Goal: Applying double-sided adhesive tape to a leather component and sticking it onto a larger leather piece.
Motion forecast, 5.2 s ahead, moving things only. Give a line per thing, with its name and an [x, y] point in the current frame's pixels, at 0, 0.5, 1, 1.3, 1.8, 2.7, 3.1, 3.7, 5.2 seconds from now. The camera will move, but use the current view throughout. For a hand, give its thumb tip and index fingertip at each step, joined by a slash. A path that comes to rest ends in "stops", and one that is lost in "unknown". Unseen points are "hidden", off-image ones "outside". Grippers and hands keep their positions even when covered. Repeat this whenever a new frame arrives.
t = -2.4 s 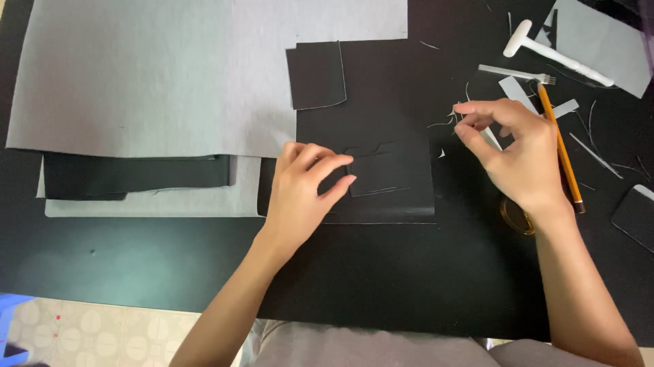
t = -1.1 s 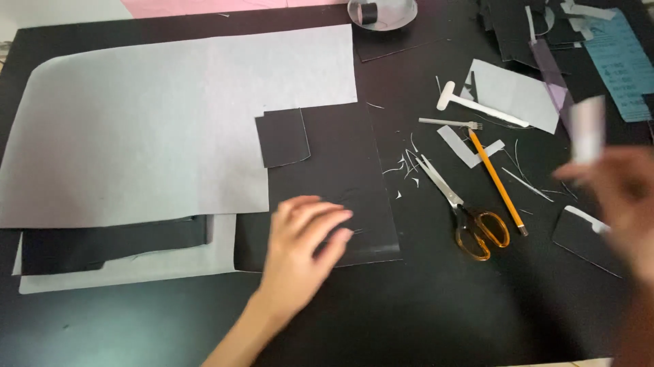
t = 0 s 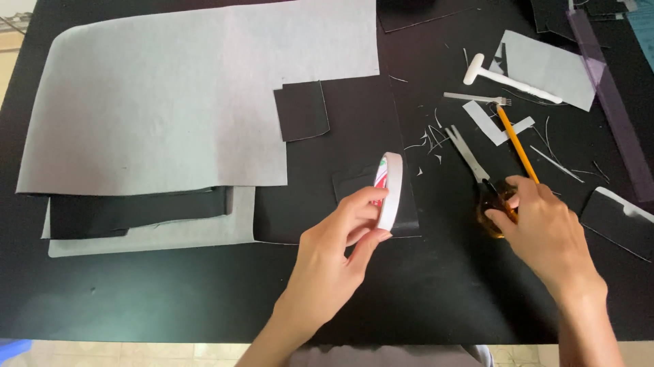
white double-sided tape roll: [386, 194] [325, 175] [340, 184] [373, 198] [383, 190] [391, 189] [389, 201] [370, 200] [370, 209]
orange-handled scissors: [482, 179] [509, 168] [479, 170] [441, 151] [474, 168] [471, 167] [467, 164] [448, 261] [445, 261]
left hand: [385, 235]/[383, 200] [319, 217]/[318, 192] [332, 228]/[331, 207] [354, 240]/[365, 218] [359, 234]/[368, 229] [345, 234]/[367, 227] [383, 241]/[375, 205] [367, 230]/[376, 210] [369, 235]/[382, 209]
right hand: [492, 211]/[509, 185] [511, 218]/[502, 197] [465, 219]/[454, 193] [409, 193]/[413, 178] [400, 193]/[432, 182] [402, 188]/[434, 178] [412, 182]/[429, 173] [447, 328]/[447, 256] [437, 324]/[442, 252]

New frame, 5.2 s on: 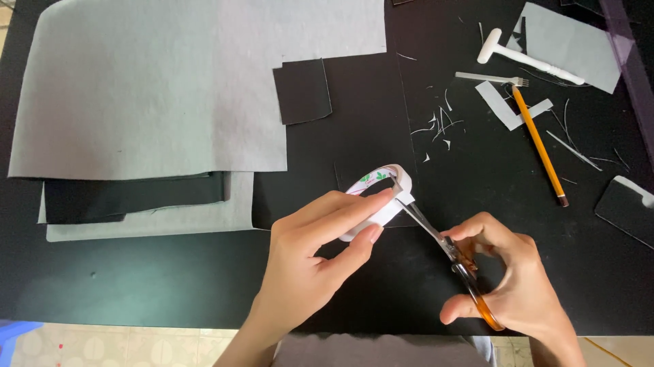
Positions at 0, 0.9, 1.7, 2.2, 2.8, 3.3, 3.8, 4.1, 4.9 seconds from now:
white double-sided tape roll: [376, 199] [376, 200] [377, 201] [380, 202] [381, 204] [381, 203] [367, 219] [365, 235] [365, 235]
orange-handled scissors: [454, 253] [447, 247] [442, 240] [440, 236] [440, 236] [441, 237] [473, 212] [452, 221] [476, 183]
small white tape snippet: hidden hidden hidden hidden hidden hidden hidden [393, 213] [370, 184]
left hand: [374, 227]/[389, 199] [376, 227]/[389, 201] [378, 229]/[392, 201] [382, 231]/[394, 204] [384, 233]/[397, 205] [383, 232]/[396, 204] [384, 253]/[393, 242] [372, 212]/[378, 217] [357, 184]/[359, 184]
right hand: [443, 318]/[450, 243] [434, 306]/[429, 245] [425, 301]/[427, 243] [421, 301]/[429, 235] [424, 300]/[432, 234] [423, 293]/[431, 238] [442, 245]/[479, 199] [438, 238]/[472, 198] [490, 213]/[501, 172]

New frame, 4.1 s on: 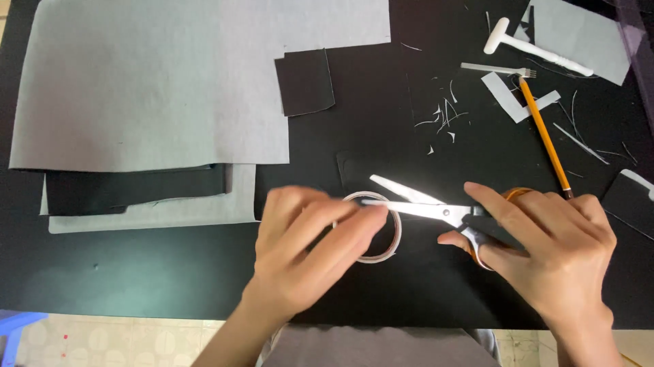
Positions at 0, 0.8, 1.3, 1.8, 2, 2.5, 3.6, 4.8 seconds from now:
orange-handled scissors: [455, 214] [480, 175] [497, 154] stops
small rounded leather piece, black with grey back: [365, 173] [365, 173] [365, 173] [373, 173] [383, 149] [375, 159] [387, 153] [388, 177]
small white tape snippet: [394, 206] [371, 176] [380, 128] [369, 123] [402, 176] [412, 207] [434, 111] [394, 160]
left hand: [373, 205]/[380, 210] [358, 176]/[360, 176] [355, 180]/[372, 131] [361, 172]/[364, 127] [370, 162]/[387, 168] [357, 184]/[402, 203] [365, 163]/[366, 127] [388, 183]/[394, 159]
right hand: [440, 231]/[474, 191] [492, 207]/[504, 165] [514, 195]/[532, 159] [466, 166]/[470, 143] [447, 157]/[422, 148] [409, 210]/[417, 205] [415, 162]/[435, 119] [404, 164]/[404, 163]

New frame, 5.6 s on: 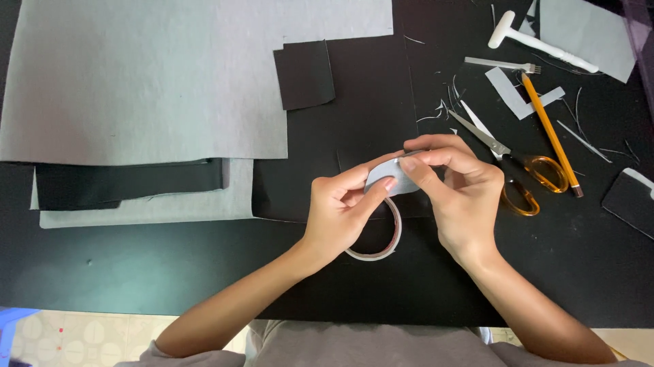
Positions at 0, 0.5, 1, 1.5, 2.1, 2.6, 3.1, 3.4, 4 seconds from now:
white double-sided tape roll: [368, 226] [368, 226] [368, 226] [368, 226] [368, 226] [368, 226] [368, 226] [366, 226] [390, 212]
orange-handled scissors: [500, 149] [500, 149] [500, 149] [500, 149] [500, 149] [500, 149] [500, 149] [501, 156] [558, 161]
small rounded leather piece, black with grey back: [394, 174] [397, 173] [387, 169] [387, 181] [386, 189] [375, 173] [371, 156] stops
small white tape snippet: [401, 159] [394, 155] [389, 152] [387, 166] [385, 173] [376, 156] [370, 141] stops
left hand: [391, 183]/[397, 159] [390, 183]/[398, 165] [391, 175]/[389, 148] [382, 173]/[383, 169] [382, 174]/[383, 173] [356, 158]/[368, 144] [372, 271]/[374, 230] [348, 254]/[403, 245] [373, 249]/[401, 239]
right hand: [406, 162]/[407, 163] [401, 162]/[413, 172] [402, 158]/[410, 150] [387, 169]/[392, 165] [392, 170]/[390, 169] [392, 157]/[389, 138] [488, 186]/[466, 172] [526, 201]/[535, 164] [569, 208]/[502, 181]

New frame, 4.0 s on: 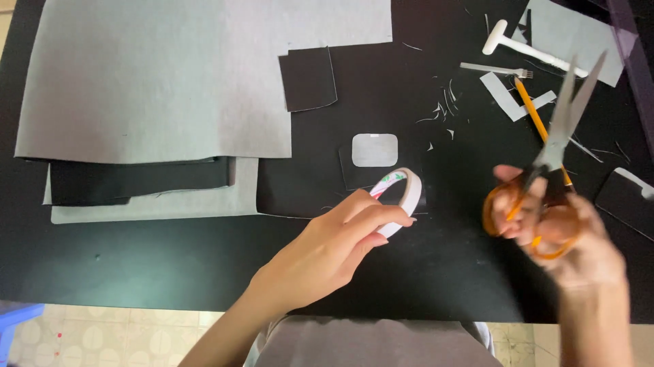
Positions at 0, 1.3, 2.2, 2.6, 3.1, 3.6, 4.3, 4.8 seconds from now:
white double-sided tape roll: [393, 202] [395, 201] [393, 203] [394, 205] [387, 201] [377, 230] stops
orange-handled scissors: [552, 155] [455, 229] [453, 228] [453, 228] [462, 216] [456, 208] [452, 202] [495, 168]
small white tape snippet: hidden hidden hidden hidden [429, 179] [400, 201] [393, 192] [370, 158]
left hand: [377, 238]/[404, 227] [389, 232]/[402, 207] [388, 232]/[403, 205] [391, 234]/[404, 206] [385, 233]/[404, 203] [391, 237]/[386, 227] [375, 181]/[376, 196] [364, 155]/[362, 164]
right hand: [564, 199]/[500, 176] [449, 297]/[452, 231] [448, 289]/[449, 229] [445, 288]/[451, 230] [449, 263]/[461, 219] [437, 229]/[471, 191] [441, 227]/[468, 183] [511, 211]/[527, 157]

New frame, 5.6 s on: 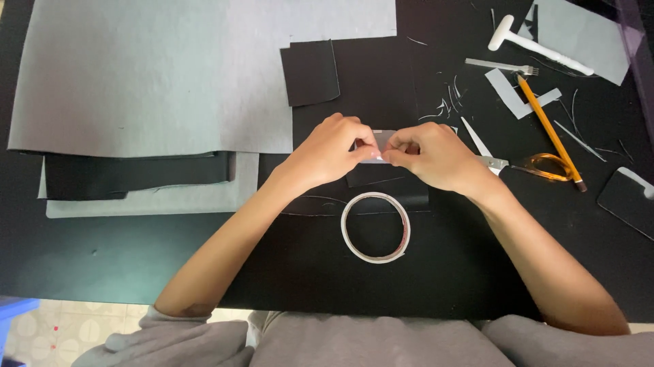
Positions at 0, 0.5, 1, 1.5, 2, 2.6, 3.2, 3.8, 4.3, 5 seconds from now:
left hand: [374, 149]/[373, 157] [354, 163]/[366, 159] [356, 165]/[367, 159] [355, 168]/[371, 162] [355, 169]/[371, 163] stops

